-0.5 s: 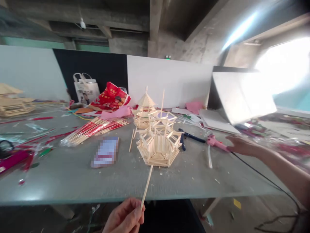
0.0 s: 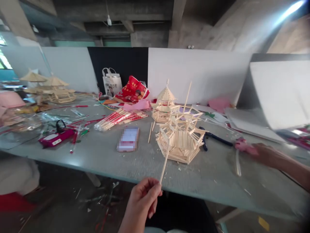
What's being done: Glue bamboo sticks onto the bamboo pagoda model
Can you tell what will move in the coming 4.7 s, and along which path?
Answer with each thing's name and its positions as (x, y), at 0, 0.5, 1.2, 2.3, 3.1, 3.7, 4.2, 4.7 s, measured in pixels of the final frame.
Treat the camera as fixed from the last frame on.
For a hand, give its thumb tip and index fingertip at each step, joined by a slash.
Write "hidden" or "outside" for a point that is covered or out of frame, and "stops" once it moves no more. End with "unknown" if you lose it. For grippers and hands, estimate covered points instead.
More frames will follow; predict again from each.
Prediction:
long bamboo stick: (164, 166) (195, 167) (201, 166) (201, 167) (201, 168) (202, 168) (202, 169) (213, 178)
left hand: (162, 183)/(160, 194) (192, 185)/(192, 198) (208, 178)/(205, 187) (206, 175)/(207, 183) (206, 176)/(205, 182) (205, 176)/(205, 182) (205, 177)/(204, 184) (206, 187)/(204, 193)

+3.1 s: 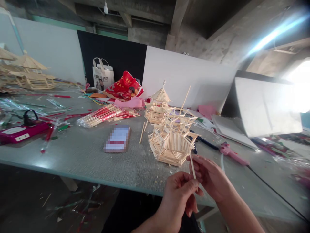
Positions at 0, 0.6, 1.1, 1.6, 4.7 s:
long bamboo stick: (193, 171) (194, 171) (194, 172) (205, 182) (137, 145)
left hand: (198, 179)/(196, 186) (197, 180)/(197, 186) (197, 181)/(196, 188) (199, 192)/(196, 197) (126, 158)/(130, 156)
right hand: (193, 156)/(189, 161) (192, 156)/(190, 161) (193, 156)/(194, 166) (200, 168)/(198, 178) unknown

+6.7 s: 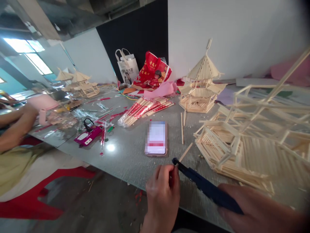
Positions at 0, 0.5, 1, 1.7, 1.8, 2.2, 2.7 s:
dark blue cutting pliers: hidden (201, 183) (202, 183) (214, 185) (214, 185) (211, 186) (208, 186)

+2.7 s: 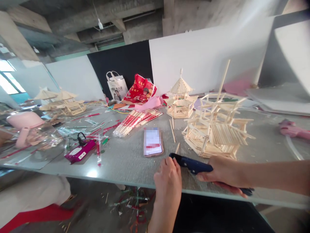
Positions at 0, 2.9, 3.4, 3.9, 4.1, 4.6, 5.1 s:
short bamboo piece: hidden (175, 157) (176, 160) (213, 174) (217, 176) (238, 174) (246, 178)
dark blue cutting pliers: (199, 168) hidden (253, 123) stops
left hand: (171, 161)/(172, 166) (173, 162)/(175, 158) (175, 163)/(177, 161) (211, 173)/(213, 176) (214, 173)/(215, 176) (237, 178)/(235, 181) (249, 179)/(247, 183)

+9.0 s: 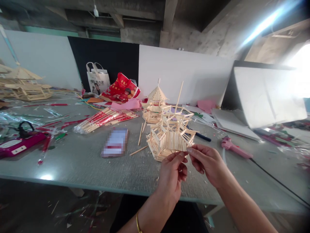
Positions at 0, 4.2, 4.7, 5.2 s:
short bamboo piece: (186, 150) (195, 159) (191, 159) (189, 158)
pink hot glue gun: (234, 148) hidden hidden (233, 139)
left hand: (185, 153)/(184, 157) (196, 164)/(194, 170) (193, 161)/(192, 169) (191, 161)/(190, 167)

